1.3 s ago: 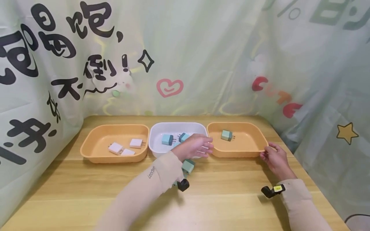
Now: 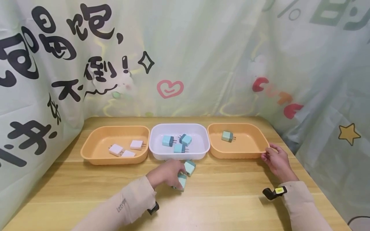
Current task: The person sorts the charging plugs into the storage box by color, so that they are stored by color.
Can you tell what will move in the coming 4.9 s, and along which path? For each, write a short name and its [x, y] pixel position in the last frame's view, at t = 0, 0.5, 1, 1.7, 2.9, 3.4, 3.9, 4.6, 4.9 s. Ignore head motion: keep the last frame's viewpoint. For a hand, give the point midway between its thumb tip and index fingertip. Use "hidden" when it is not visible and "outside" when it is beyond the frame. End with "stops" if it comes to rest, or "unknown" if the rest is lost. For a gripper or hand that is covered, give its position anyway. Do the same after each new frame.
green charging plug: [182, 182] [182, 183] [183, 183] [186, 177] [201, 158] [212, 150] [218, 143] [222, 141] [223, 141]
left hand: [186, 183] [185, 187] [188, 187] [194, 177] [208, 153] [217, 144] [219, 132] [217, 130] [218, 129]

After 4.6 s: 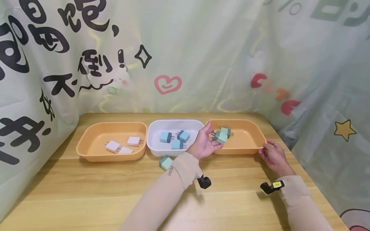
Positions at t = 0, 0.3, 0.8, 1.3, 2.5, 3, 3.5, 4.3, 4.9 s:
green charging plug: [220, 137] [221, 138] [231, 140] stops
green charging plug: [190, 167] [190, 167] [190, 167] [190, 167] [190, 167] [193, 176] [193, 176] [192, 171] [197, 165]
left hand: [216, 126] [216, 126] [214, 129] [210, 135] [200, 156] [198, 174] [198, 175] [197, 171] [204, 163]

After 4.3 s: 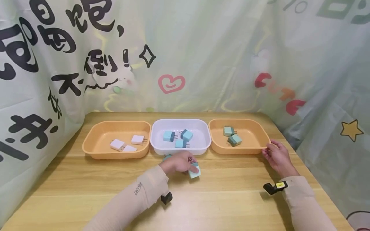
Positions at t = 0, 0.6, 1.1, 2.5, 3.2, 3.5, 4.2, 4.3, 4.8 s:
green charging plug: [194, 170] [200, 163] [208, 156] [220, 136] [219, 140] stops
left hand: [200, 170] [207, 162] [214, 154] [221, 124] [218, 127] [217, 127] [197, 136] [192, 138] [179, 150]

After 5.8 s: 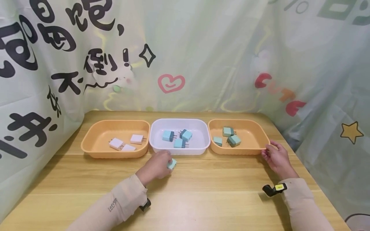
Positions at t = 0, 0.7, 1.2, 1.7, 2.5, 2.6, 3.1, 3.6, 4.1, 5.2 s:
green charging plug: [172, 164] [172, 171] [171, 168] [178, 162] [188, 152] [190, 150] [199, 145] [211, 140] [220, 139] [221, 131]
left hand: [173, 170] [175, 175] [178, 170] [184, 160] [192, 147] [194, 145] [201, 138] [213, 133] [220, 128] [221, 118]

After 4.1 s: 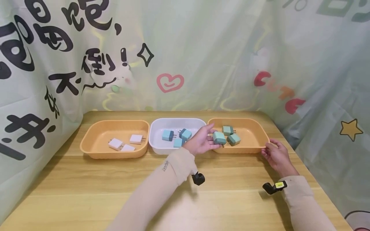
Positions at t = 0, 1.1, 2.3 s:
green charging plug: [219, 138] [221, 130] [216, 130]
left hand: [219, 127] [220, 117] [204, 116]

